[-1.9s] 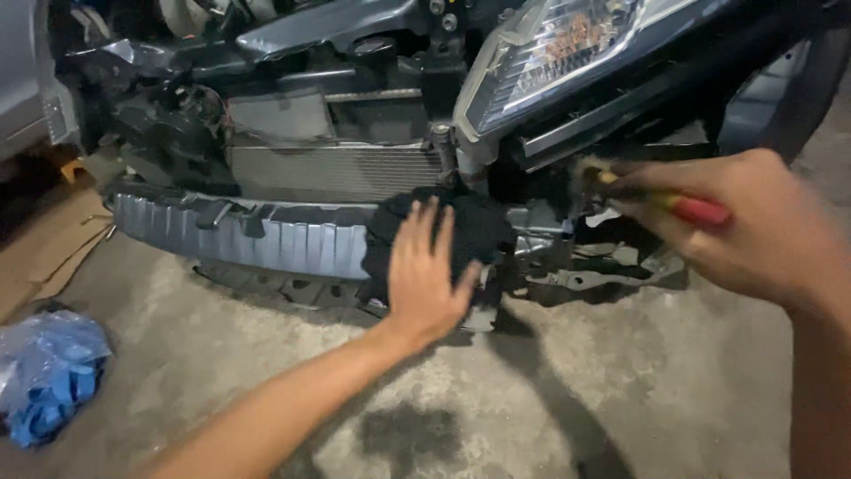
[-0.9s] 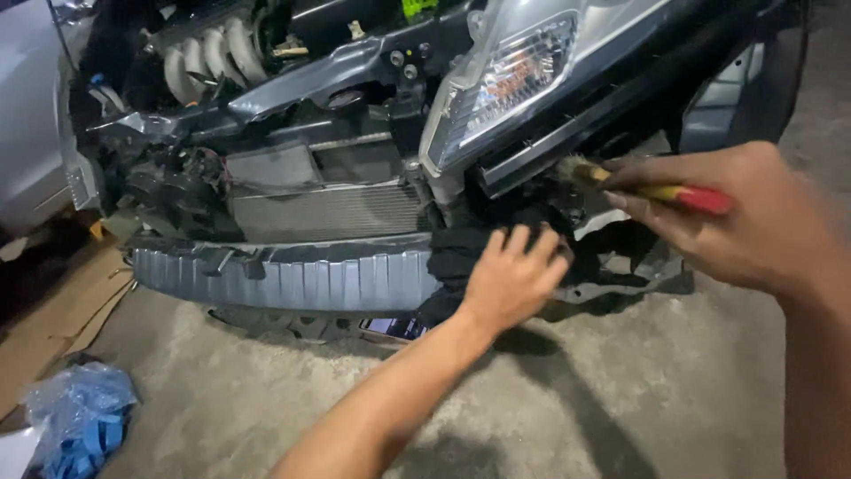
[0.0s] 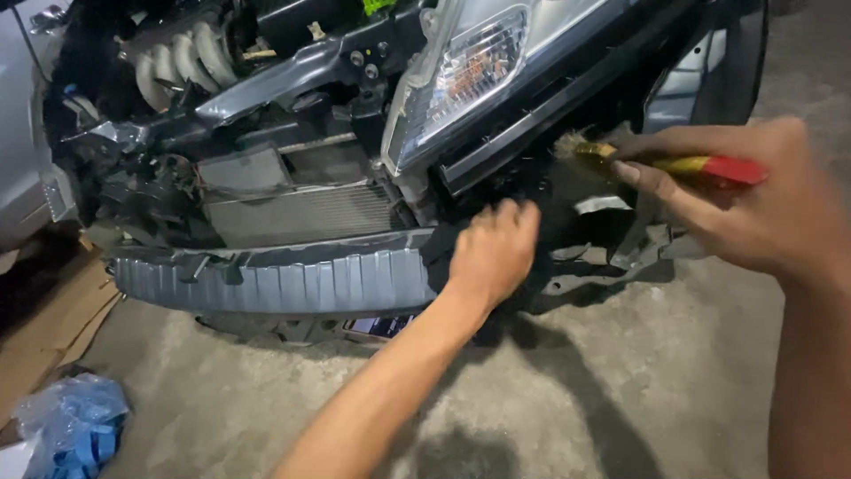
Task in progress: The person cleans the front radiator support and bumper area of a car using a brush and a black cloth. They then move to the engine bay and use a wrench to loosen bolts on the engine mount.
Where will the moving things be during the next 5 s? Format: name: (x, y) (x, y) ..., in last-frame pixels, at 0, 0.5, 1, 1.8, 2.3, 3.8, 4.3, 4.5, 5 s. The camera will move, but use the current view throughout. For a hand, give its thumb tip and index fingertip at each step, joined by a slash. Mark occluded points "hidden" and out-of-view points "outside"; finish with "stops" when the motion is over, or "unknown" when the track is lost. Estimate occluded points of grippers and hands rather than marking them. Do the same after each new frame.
black cloth: (495, 239) (502, 253) (504, 245) (516, 229) (511, 243) (504, 277) (521, 305) (456, 280) (433, 252)
yellow paintbrush with red-tipped handle: (658, 161) (701, 161) (700, 158) (749, 154) (757, 154) (748, 152) (748, 156) (740, 163) (691, 167)
left hand: (519, 225)/(515, 215) (540, 261)/(536, 230) (531, 220)/(518, 192) (530, 194)/(540, 196) (550, 239)/(537, 212) (542, 266)/(545, 238) (544, 313)/(549, 300) (432, 285)/(446, 266) (419, 261)/(404, 220)
right hand: (631, 178)/(629, 150) (668, 174)/(664, 149) (668, 171)/(667, 148) (715, 158)/(712, 134) (722, 160)/(719, 136) (704, 152)/(709, 130) (711, 159)/(717, 140) (707, 169)/(709, 144) (668, 174)/(675, 157)

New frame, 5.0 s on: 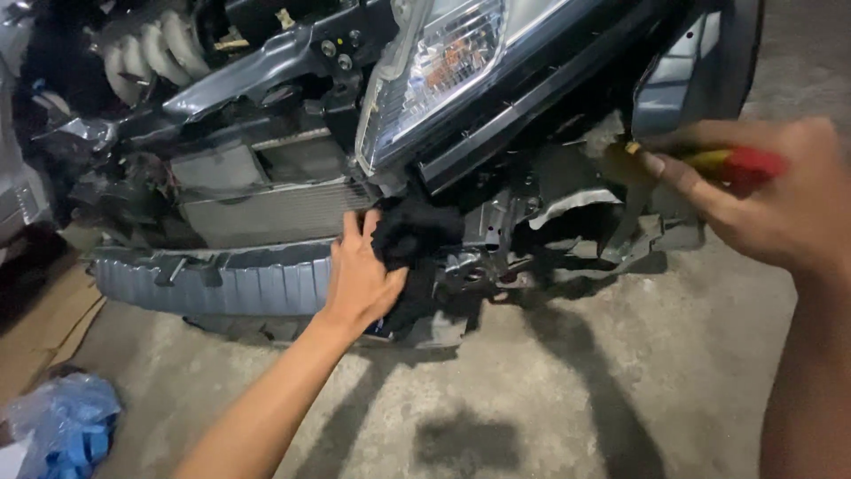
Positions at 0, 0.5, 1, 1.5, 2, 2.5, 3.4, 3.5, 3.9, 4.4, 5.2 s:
black cloth: (415, 250) (413, 250) (411, 245) (411, 237) (411, 244) (410, 245) (423, 232) (433, 255) (598, 227) (593, 175) (627, 185)
yellow paintbrush with red-tipped handle: (681, 161) (714, 140) (614, 196) (593, 200) (613, 227) (613, 234) (585, 246) (613, 225) (813, 102) outside outside
left hand: (400, 259)/(383, 217) (400, 258)/(387, 219) (407, 249)/(396, 220) (411, 246)/(396, 233) (409, 240)/(398, 230) (415, 241)/(403, 220) (431, 270)/(391, 237) (458, 285)/(403, 253) (591, 214)/(528, 194) (623, 201)/(587, 159) (639, 150)/(597, 159)
right hand: (657, 169)/(665, 150) (687, 135)/(696, 135) (603, 198)/(606, 185) (618, 236)/(582, 212) (641, 253)/(604, 234) (629, 265)/(602, 231) (593, 282)/(584, 243) (615, 274)/(611, 240) (821, 88)/(818, 130) outside outside

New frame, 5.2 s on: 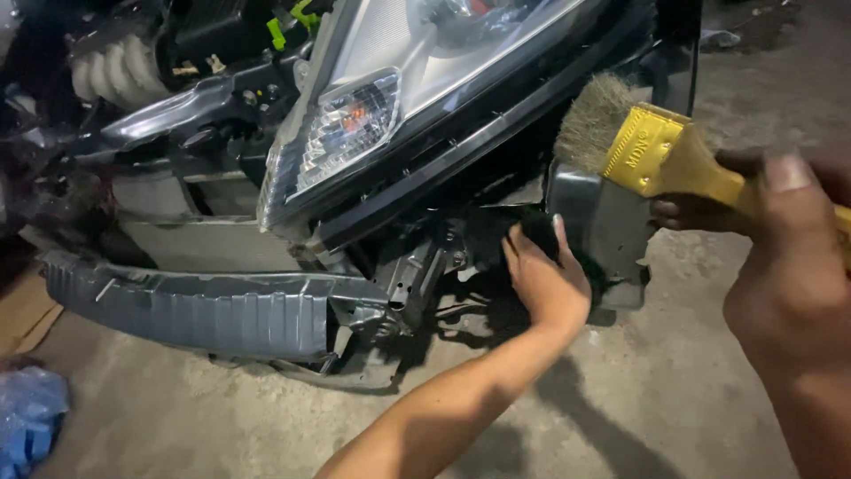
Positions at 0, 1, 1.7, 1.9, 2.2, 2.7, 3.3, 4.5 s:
black cloth: (543, 255) (508, 300) (503, 285) (500, 283) (519, 280) (546, 257) (531, 266) (538, 206)
yellow paintbrush with red-tipped handle: (711, 180) (676, 222) (577, 258) (587, 259) (603, 244) (686, 227) (688, 121) (675, 158)
left hand: (552, 225)/(519, 226) (477, 251)/(477, 251) (468, 227)/(475, 225) (469, 226)/(468, 227) (493, 234)/(482, 233) (563, 276)/(537, 238) (519, 233)/(500, 216) (556, 201)/(534, 176)
right hand: (785, 169)/(766, 159) (670, 199)/(667, 207) (560, 281)/(559, 255) (561, 272)/(564, 257) (575, 258)/(578, 230) (645, 224)/(646, 205) (666, 141)/(671, 142) (667, 176)/(653, 165)

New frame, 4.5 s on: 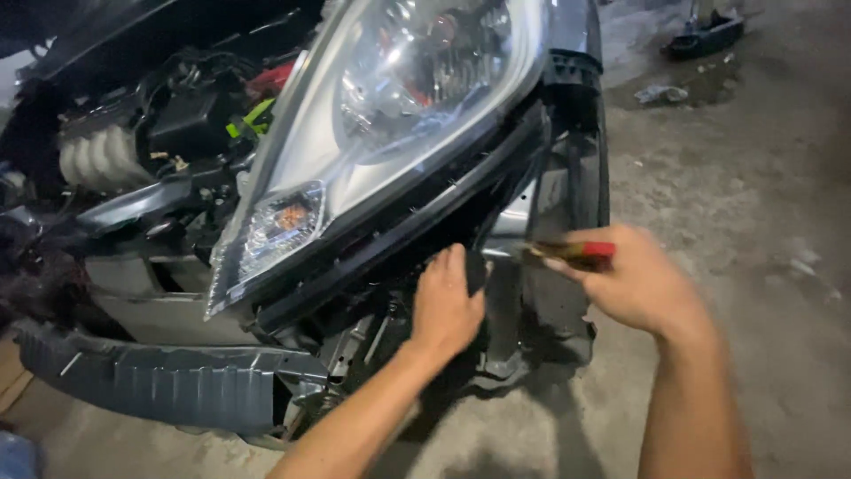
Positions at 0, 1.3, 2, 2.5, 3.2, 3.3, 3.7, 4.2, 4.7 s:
black cloth: (465, 282) (480, 275) (538, 267) (521, 275) (513, 277) (514, 279) (512, 278) (474, 296) (477, 292)
yellow paintbrush with red-tipped handle: (558, 251) (650, 127) (634, 161) (640, 153) (627, 169) (602, 204) (612, 189) (601, 203) (627, 177)
left hand: (481, 278)/(461, 255) (495, 258)/(472, 258) (516, 237)/(486, 226) (505, 311)/(509, 260) (475, 287)/(488, 237) (478, 282)/(488, 232) (495, 269)/(478, 233) (434, 267)/(442, 257) (440, 267)/(450, 262)
right hand: (550, 269)/(545, 255) (639, 145)/(636, 126) (627, 161)/(622, 147) (631, 155)/(626, 144) (609, 172)/(609, 175) (590, 196)/(593, 198) (601, 191)/(600, 195) (589, 200)/(590, 204) (609, 185)/(610, 191)

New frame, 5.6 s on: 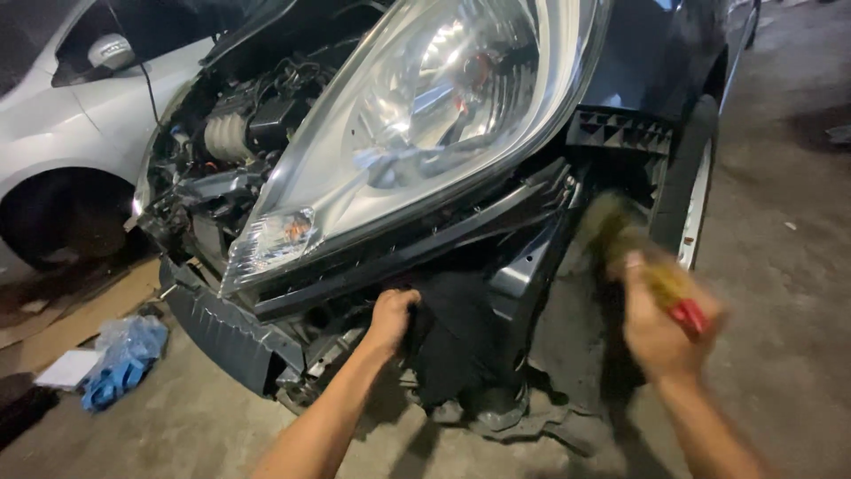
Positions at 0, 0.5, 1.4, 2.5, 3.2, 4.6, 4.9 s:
black cloth: (459, 339) (441, 342) (410, 353) (415, 355) (429, 345) (485, 327) (461, 340)
yellow paintbrush with red-tipped handle: (641, 263) (552, 291) (518, 366) (511, 422) (556, 395) (554, 349) (519, 365)
left hand: (419, 298)/(405, 308) (405, 291)/(415, 293) (389, 292)/(400, 296) (402, 290)/(411, 294) (407, 296)/(418, 301) (439, 292)/(447, 314) (409, 298)/(422, 299)
right hand: (625, 260)/(620, 273) (553, 315)/(524, 262) (509, 366)/(499, 351) (530, 440)/(524, 434) (551, 394)/(561, 405) (550, 348)/(549, 345) (516, 365)/(512, 353)

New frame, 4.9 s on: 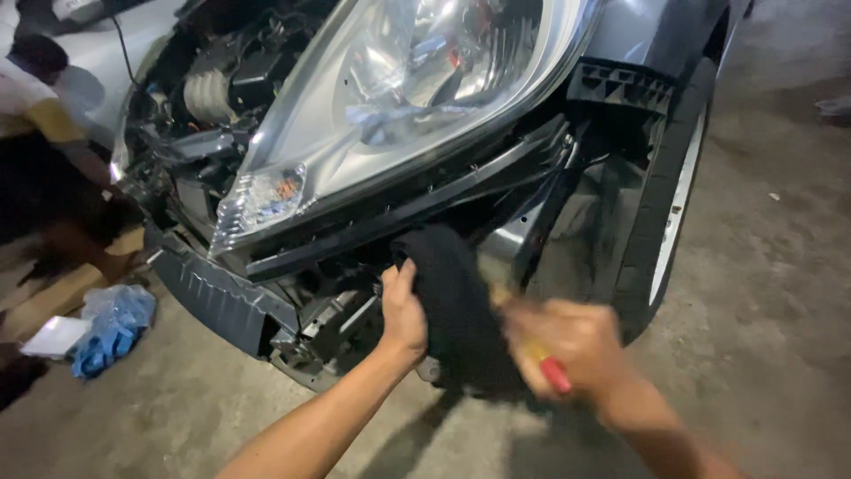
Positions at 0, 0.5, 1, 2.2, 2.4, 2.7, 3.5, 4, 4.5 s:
black cloth: (459, 306) (444, 322) (455, 320) (499, 327) (529, 326) (488, 371) (496, 355) (514, 327) (510, 278)
yellow paintbrush with red-tipped handle: (521, 326) (545, 277) (617, 247) (772, 208) (769, 208) (770, 209) (815, 201) (793, 201) (827, 197)
left hand: (407, 264)/(420, 266) (374, 284)/(380, 292) (394, 282)/(400, 280) (526, 357)/(540, 338) (541, 337)/(551, 316) (505, 403)/(516, 390) (524, 389)/(535, 362) (521, 350)/(532, 342) (529, 296)/(544, 288)
right hand: (518, 326)/(514, 314) (522, 285)/(525, 288) (606, 241)/(610, 242) (758, 200)/(751, 193) (764, 200)/(761, 193) (769, 196)/(757, 183) (822, 192)/(810, 177) (803, 197)/(794, 185) (843, 195)/(833, 175)

